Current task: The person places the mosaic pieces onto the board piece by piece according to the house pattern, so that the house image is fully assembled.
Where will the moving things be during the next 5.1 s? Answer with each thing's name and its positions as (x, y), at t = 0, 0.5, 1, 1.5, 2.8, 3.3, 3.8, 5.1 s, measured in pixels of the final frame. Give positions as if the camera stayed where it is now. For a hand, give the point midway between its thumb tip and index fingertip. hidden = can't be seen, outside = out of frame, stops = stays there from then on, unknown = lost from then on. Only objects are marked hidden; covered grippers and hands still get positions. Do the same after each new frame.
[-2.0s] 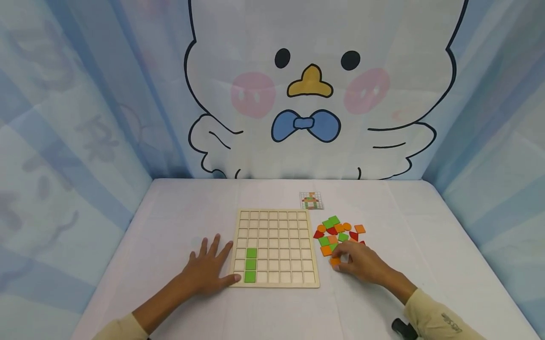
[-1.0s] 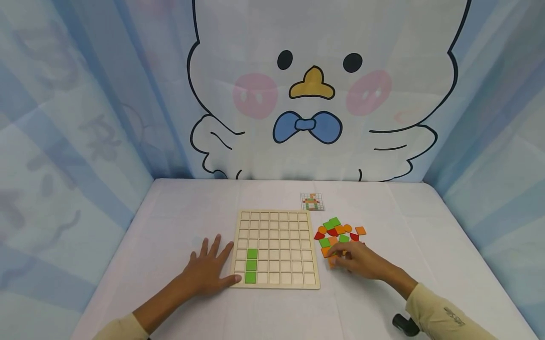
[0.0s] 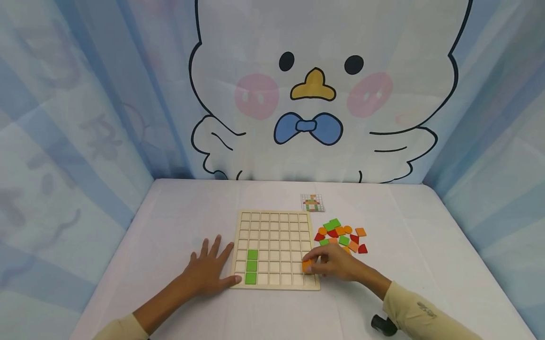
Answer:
orange square tile: (307, 266) (293, 269) (279, 273) (267, 277) (262, 279) stops
right hand: (305, 266) (292, 267) (279, 272) (267, 277) (265, 277) (268, 278) (286, 267) (344, 253)

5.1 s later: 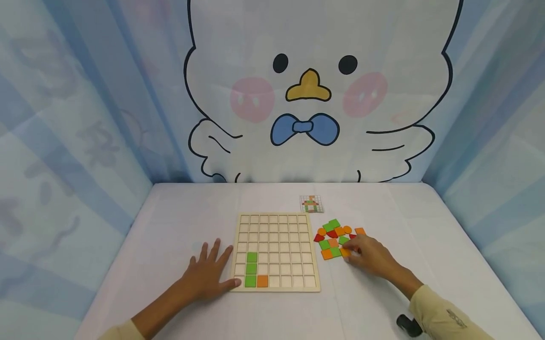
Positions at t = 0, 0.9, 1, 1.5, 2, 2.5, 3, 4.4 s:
orange square tile: (345, 252) (344, 255) (344, 256) (345, 257) (336, 255) (317, 261) (303, 269) (276, 279)
right hand: (344, 253) (345, 253) (346, 253) (343, 255) (334, 254) (318, 261) (305, 269) (278, 280)

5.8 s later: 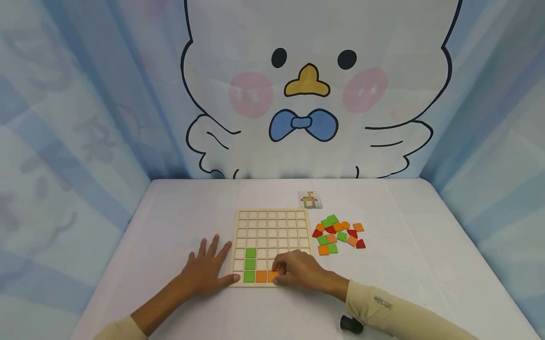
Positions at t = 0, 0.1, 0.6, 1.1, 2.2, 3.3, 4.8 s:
right hand: (275, 275) (275, 275) (276, 274) (288, 266) (332, 249) (331, 250) (324, 252)

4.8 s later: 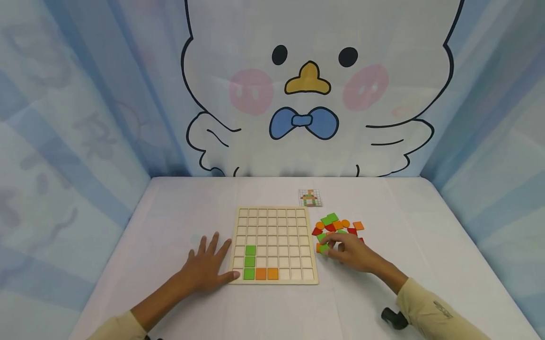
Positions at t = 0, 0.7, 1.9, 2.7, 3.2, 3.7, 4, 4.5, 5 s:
green square tile: (324, 248) (307, 256) (286, 272) stops
right hand: (324, 250) (309, 256) (288, 272) (287, 272) (287, 273) (293, 265) (315, 248) (341, 235) (341, 233)

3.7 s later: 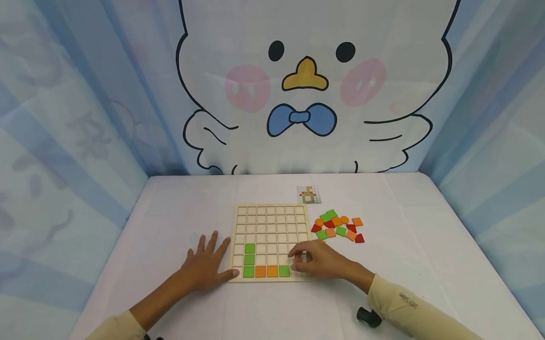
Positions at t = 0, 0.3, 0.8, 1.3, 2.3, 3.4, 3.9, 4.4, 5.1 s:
green square tile: (341, 231) (341, 231) (341, 231) (340, 230) (336, 237) (308, 250) (295, 253) (288, 258) (284, 258)
right hand: (292, 262) (314, 245) (340, 231) (340, 230) (336, 235) (310, 250) (298, 253) (291, 257) (286, 259)

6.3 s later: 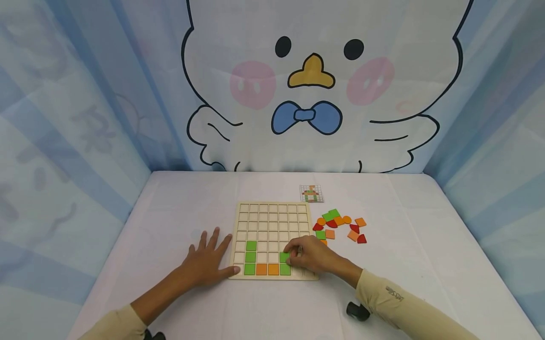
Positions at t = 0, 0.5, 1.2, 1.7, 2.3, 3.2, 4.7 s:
green square tile: (320, 235) (320, 235) (320, 235) (321, 235) (320, 236) (320, 240) (299, 246)
right hand: (287, 256) (299, 249) (323, 235) (323, 234) (320, 235) (320, 235) (301, 245)

